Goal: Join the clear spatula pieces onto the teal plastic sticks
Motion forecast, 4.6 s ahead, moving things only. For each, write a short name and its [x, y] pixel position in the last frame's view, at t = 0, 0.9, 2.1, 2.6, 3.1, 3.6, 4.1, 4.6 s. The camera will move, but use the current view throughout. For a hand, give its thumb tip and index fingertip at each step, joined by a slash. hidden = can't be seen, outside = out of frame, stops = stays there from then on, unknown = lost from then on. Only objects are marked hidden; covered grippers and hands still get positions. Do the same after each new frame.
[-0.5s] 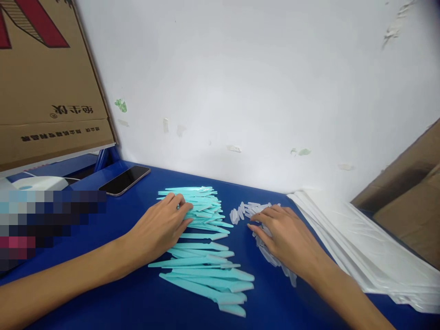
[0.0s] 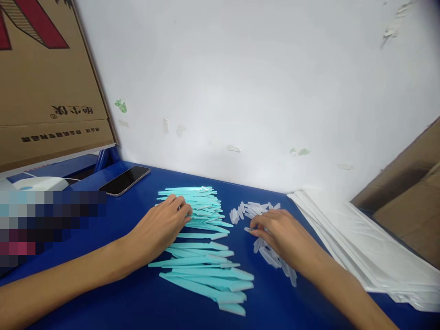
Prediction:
teal plastic stick: hidden [204, 221] [205, 237] [204, 236] [205, 242] [205, 238] [200, 238] [200, 238]
clear plastic spatula piece: [250, 230] [240, 215] [222, 238] [221, 236] [222, 240] [217, 238] stops
left hand: [188, 215]/[186, 218] [183, 226]/[201, 226] [194, 239]/[212, 239] [199, 237]/[207, 238] [202, 239]/[209, 243] [200, 240]/[203, 243] [188, 218]/[191, 211] [188, 217]/[191, 218]
right hand: [254, 230]/[252, 231] [248, 223]/[235, 212] [230, 241]/[224, 239] [231, 236]/[226, 230] [235, 237]/[225, 232] [232, 243]/[223, 239] [251, 224]/[244, 222] [247, 230]/[236, 213]

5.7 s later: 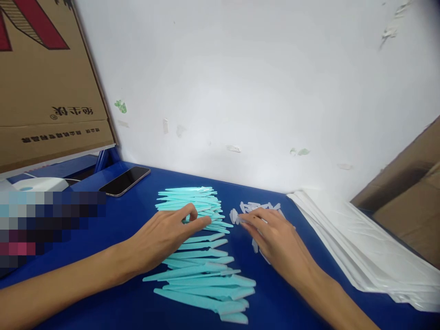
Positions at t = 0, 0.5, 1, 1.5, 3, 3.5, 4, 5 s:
teal plastic stick: [203, 221] [205, 224] [207, 235] [207, 241] [206, 240] [198, 238] stops
clear plastic spatula piece: [242, 221] [235, 224] [223, 236] [220, 242] [217, 241] [215, 236] stops
left hand: [176, 225]/[207, 222] [198, 232]/[210, 227] [200, 241]/[217, 234] [204, 243]/[217, 239] [203, 241]/[210, 245] [197, 231]/[203, 232] [191, 224]/[195, 222] [193, 224]/[192, 223]
right hand: [248, 223]/[239, 219] [245, 226]/[232, 218] [232, 241]/[224, 236] [226, 246]/[220, 237] [224, 244]/[218, 243] [249, 220]/[241, 219] [238, 239]/[226, 215] [252, 231]/[229, 224]

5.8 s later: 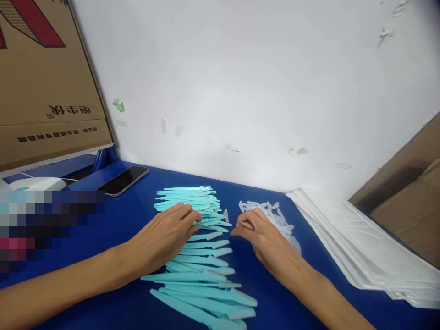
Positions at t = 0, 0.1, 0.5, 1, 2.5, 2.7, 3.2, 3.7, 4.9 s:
teal plastic stick: [203, 225] [203, 226] [203, 226] [205, 227] [209, 242] [208, 241] [204, 238] [200, 237] [200, 237]
clear plastic spatula piece: [238, 228] [236, 226] [236, 230] [242, 226] [218, 242] [215, 242] [216, 237] stops
left hand: [196, 227]/[197, 227] [196, 227]/[196, 228] [196, 227]/[195, 229] [197, 227]/[198, 229] [201, 243]/[214, 243] [203, 241]/[210, 245] [202, 242]/[206, 246] [198, 236]/[202, 236] [195, 220]/[197, 225]
right hand: [261, 238]/[232, 236] [259, 236]/[228, 230] [242, 232]/[234, 226] [253, 227]/[242, 231] [233, 249]/[218, 253] [230, 246]/[217, 249] [239, 228]/[228, 220] [237, 229]/[227, 221] [252, 225]/[237, 215]

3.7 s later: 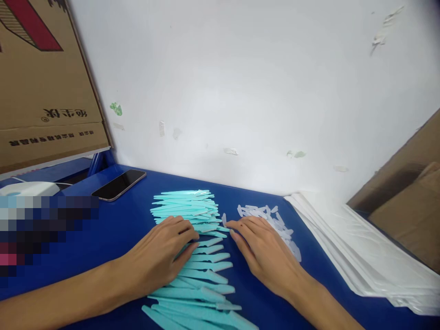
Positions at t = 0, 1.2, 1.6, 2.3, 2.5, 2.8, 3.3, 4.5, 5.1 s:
teal plastic stick: hidden hidden [199, 225] [201, 231] [203, 233] [200, 247] [199, 243] hidden hidden
clear plastic spatula piece: hidden hidden [234, 225] [233, 226] [230, 234] [215, 246] [214, 242] hidden hidden
left hand: [195, 243]/[199, 243] [192, 226]/[193, 231] [192, 228]/[194, 230] [195, 233]/[199, 231] [195, 233]/[200, 232] [198, 247]/[206, 248] [194, 237]/[196, 242] outside/[221, 323] [203, 318]/[218, 271]
right hand: [235, 236]/[224, 227] [250, 231]/[235, 220] [261, 234]/[232, 216] [240, 228]/[230, 225] [233, 234]/[227, 231] [226, 249]/[218, 246] [237, 234]/[224, 227] [224, 254]/[214, 253] [226, 252]/[222, 257]

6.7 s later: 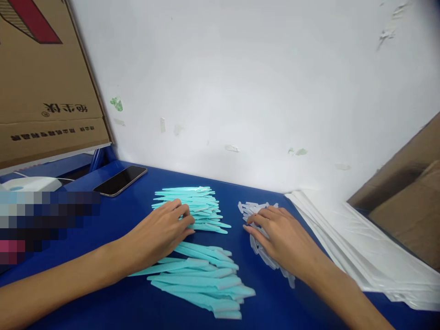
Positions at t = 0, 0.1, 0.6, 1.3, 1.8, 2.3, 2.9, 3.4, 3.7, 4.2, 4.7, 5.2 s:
teal plastic stick: hidden hidden hidden [202, 223] [202, 220] [203, 223] [203, 223] [204, 244] [203, 243] [204, 244] [206, 240] [206, 240]
clear plastic spatula piece: hidden hidden hidden [237, 223] [233, 219] [229, 224] [232, 221] [225, 245] [221, 244] [224, 249] [228, 242] [228, 242]
left hand: [191, 228]/[189, 229] [190, 228]/[188, 229] [190, 226]/[186, 230] [195, 225]/[196, 226] [195, 223]/[195, 225] [193, 224]/[194, 229] [194, 226]/[194, 230] [196, 245]/[205, 247] [196, 243]/[205, 245] [195, 239]/[203, 245] [184, 228]/[189, 235] [183, 227]/[188, 235]
right hand: [250, 226]/[248, 226] [248, 236]/[249, 232] [244, 241]/[252, 242] [241, 224]/[235, 222] [240, 224]/[237, 224] [237, 228]/[231, 223] [241, 224]/[233, 222] [230, 244]/[219, 244] [229, 247]/[217, 243] [225, 250]/[221, 252] [253, 222]/[247, 219] [258, 237]/[254, 235]

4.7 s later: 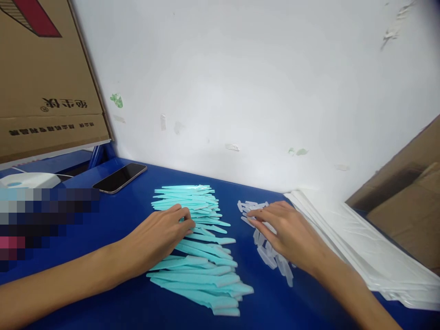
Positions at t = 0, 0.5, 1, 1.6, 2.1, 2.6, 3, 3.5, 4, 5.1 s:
teal plastic stick: hidden hidden hidden [202, 225] [207, 227] [206, 239] [204, 238] stops
clear plastic spatula piece: hidden [258, 234] [251, 236] [235, 224] [231, 230] [221, 240] [223, 241] [225, 237] stops
left hand: [183, 226]/[189, 234] [182, 226]/[188, 233] [181, 225]/[187, 231] [188, 220]/[191, 229] [185, 226]/[199, 231] [197, 242]/[209, 242] [194, 234]/[203, 241] [184, 226]/[190, 232] [188, 223]/[189, 230] [174, 220]/[202, 216]
right hand: [253, 221]/[247, 218] [257, 236]/[253, 234] [253, 234]/[253, 235] [241, 227]/[240, 228] [235, 230]/[233, 231] [227, 243]/[222, 241] [226, 237]/[219, 241] [253, 216]/[249, 220] [250, 220]/[243, 223] [243, 224]/[239, 220]

